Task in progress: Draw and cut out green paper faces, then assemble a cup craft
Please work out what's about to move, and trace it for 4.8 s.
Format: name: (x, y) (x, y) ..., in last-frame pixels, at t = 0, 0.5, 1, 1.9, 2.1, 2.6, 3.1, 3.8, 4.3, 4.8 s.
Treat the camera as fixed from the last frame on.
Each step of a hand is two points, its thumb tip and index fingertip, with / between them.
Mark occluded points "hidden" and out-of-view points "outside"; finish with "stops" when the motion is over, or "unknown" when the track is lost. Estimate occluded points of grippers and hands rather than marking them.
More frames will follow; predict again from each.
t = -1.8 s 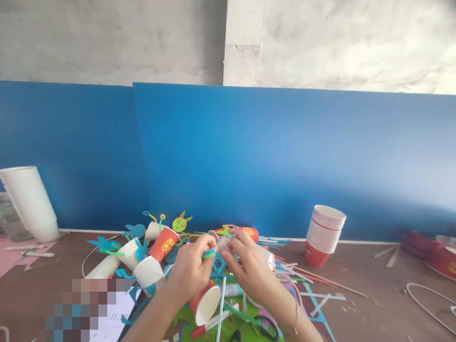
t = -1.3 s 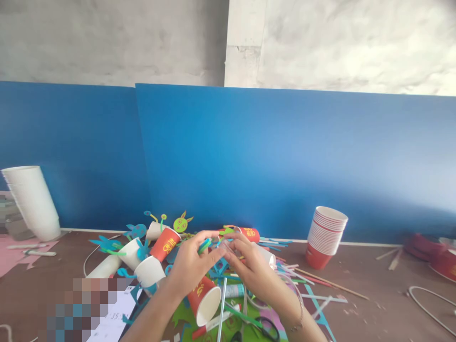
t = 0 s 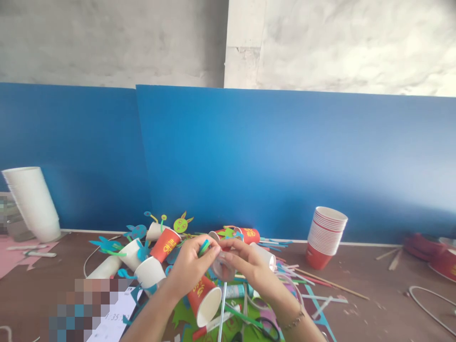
bundle of blue, green and pink straws: (204, 248) (209, 249) (210, 271) (218, 258) (218, 257) stops
roll of clear tape: (224, 266) (227, 252) (232, 251) hidden hidden hidden hidden hidden hidden hidden
left hand: (220, 245)/(219, 256) (223, 249)/(225, 251) (226, 252)/(226, 251) (233, 251)/(228, 263) (231, 250)/(227, 263) (235, 251)/(232, 259) (234, 252)/(230, 262) (230, 252)/(227, 263) (229, 252)/(226, 264) (228, 263)/(228, 258)
right hand: (225, 253)/(218, 247) (230, 249)/(229, 258) (237, 242)/(234, 248) (229, 253)/(231, 265) stops

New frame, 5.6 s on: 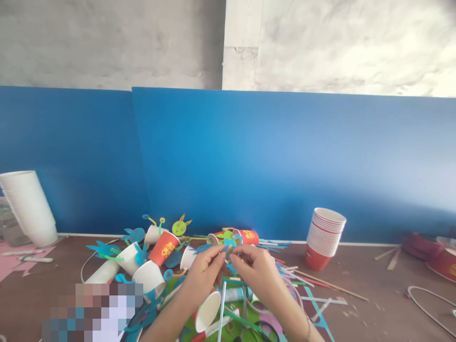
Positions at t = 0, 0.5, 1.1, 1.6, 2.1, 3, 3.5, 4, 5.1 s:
bundle of blue, green and pink straws: (222, 253) (223, 253) (220, 266) (224, 263) (222, 270) (224, 267) (224, 264) (215, 251) (217, 248)
roll of clear tape: hidden hidden hidden hidden (224, 255) (229, 245) (227, 247) (228, 257) (225, 263)
left hand: (228, 252)/(231, 254) (227, 250)/(228, 256) (225, 247)/(222, 257) (230, 256)/(227, 261) (230, 274)/(231, 274) (234, 274)/(225, 262) (237, 275)/(232, 276) (226, 251)/(223, 262) (222, 245)/(219, 257)
right hand: (232, 256)/(228, 264) (230, 256)/(227, 266) (229, 264)/(220, 247) (230, 265)/(222, 245) (238, 257)/(225, 250) (235, 246)/(231, 233) (237, 250)/(229, 237) (227, 267)/(223, 243) (236, 265)/(232, 264)

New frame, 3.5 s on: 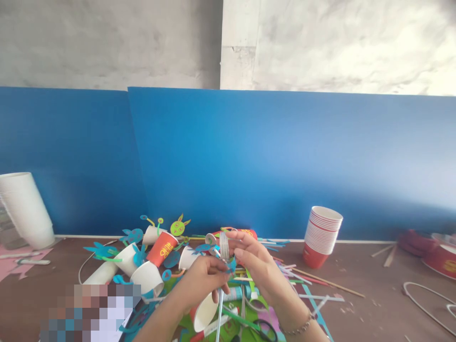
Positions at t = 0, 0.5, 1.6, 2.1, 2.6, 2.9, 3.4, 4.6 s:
bundle of blue, green and pink straws: (222, 263) (213, 251) (214, 248) (213, 260) (210, 276) (210, 277) (215, 257) (208, 257)
roll of clear tape: (224, 246) (225, 256) (222, 263) (229, 261) (233, 261) (231, 256) (229, 265) (225, 257)
left hand: (234, 274)/(230, 275) (224, 251)/(221, 261) (220, 244)/(217, 256) (225, 262)/(223, 250) (227, 261)/(222, 251) (229, 260)/(219, 251) (221, 259)/(227, 246) (218, 250)/(222, 257)
right hand: (234, 250)/(227, 236) (225, 266)/(221, 242) (234, 264)/(229, 263) (309, 290)/outside unknown

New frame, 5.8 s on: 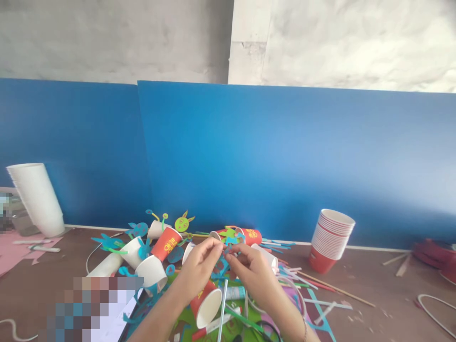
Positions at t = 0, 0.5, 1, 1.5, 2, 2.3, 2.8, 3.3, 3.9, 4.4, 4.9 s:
bundle of blue, green and pink straws: (216, 252) (213, 254) (216, 254) (218, 252) (215, 252) (216, 251) (217, 252) (219, 251) (221, 262) (223, 267) (219, 272)
roll of clear tape: (231, 261) (228, 262) (228, 262) (231, 262) (230, 260) (231, 260) (231, 261) (228, 261) (228, 289) (228, 291) (227, 297)
black-handled scissors: (253, 328) (253, 328) (253, 328) (253, 328) (253, 328) (253, 328) (253, 328) (253, 328) (253, 328) (269, 323) (290, 318)
left hand: (225, 246)/(226, 254) (223, 246)/(227, 252) (219, 243)/(221, 255) (225, 242)/(221, 257) (227, 245)/(224, 253) (228, 248)/(226, 248) (225, 248)/(226, 255) (228, 251)/(224, 259) (228, 265)/(225, 265) (229, 269)/(227, 270) (228, 276)/(232, 279)
right hand: (226, 255)/(223, 260) (223, 263)/(218, 254) (225, 266)/(223, 258) (224, 254)/(224, 267) (224, 255)/(224, 266) (225, 257)/(223, 258) (227, 262)/(228, 247) (224, 260)/(226, 254) outside/(251, 317) unknown

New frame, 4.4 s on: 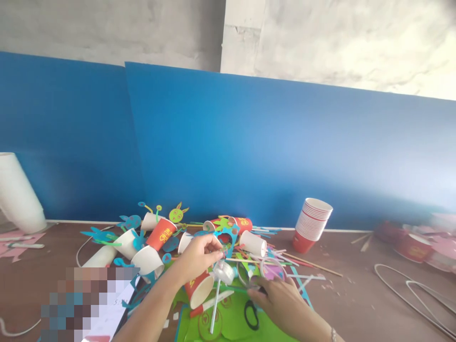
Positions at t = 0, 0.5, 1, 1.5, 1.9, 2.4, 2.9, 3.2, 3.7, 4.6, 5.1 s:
bundle of blue, green and pink straws: (218, 252) (215, 257) (217, 264) (215, 255) (199, 263) (211, 243) (219, 254) (220, 252) (216, 268) (212, 240) (214, 240)
roll of clear tape: (224, 272) (223, 277) (223, 290) (226, 288) (234, 280) stops
black-handled scissors: (261, 295) (280, 286) (252, 285) (255, 285) (258, 276) (260, 258) (236, 236) (241, 229) (244, 227) (239, 243) (238, 246)
left hand: (224, 254)/(222, 254) (223, 260)/(227, 262) (228, 269)/(233, 274) (227, 257)/(229, 259) (222, 237)/(219, 236) (224, 238)/(225, 249) (236, 264)/(235, 263) (238, 251)/(237, 262) (238, 252)/(234, 263) (220, 231)/(221, 239) (222, 233)/(221, 244)

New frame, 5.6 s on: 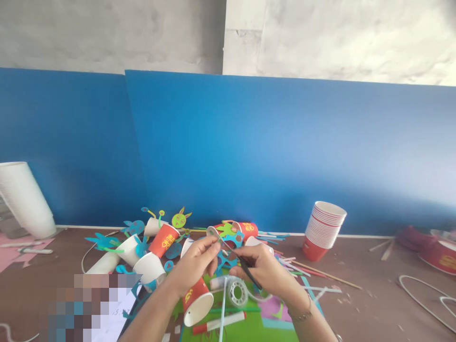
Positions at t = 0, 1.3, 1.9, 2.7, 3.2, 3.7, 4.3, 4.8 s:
bundle of blue, green and pink straws: (213, 252) (213, 265) (213, 266) (211, 257) (214, 244) (205, 249) (208, 256) (207, 256)
black-handled scissors: (239, 259) (238, 262) (238, 262) (233, 256) (232, 256) (243, 289) (237, 311) (234, 329)
left hand: (224, 242)/(221, 253) (227, 249)/(229, 263) (225, 251)/(230, 265) (214, 232)/(210, 224) (217, 233)/(215, 235) (207, 229)/(204, 230) (214, 235)/(213, 235) (213, 236)/(211, 236)
right hand: (229, 272)/(232, 272) (228, 283)/(230, 269) (230, 286)/(230, 271) (223, 271)/(224, 258) (221, 269)/(225, 257) (251, 307)/(246, 302) (239, 336)/(238, 331) outside/(232, 339)

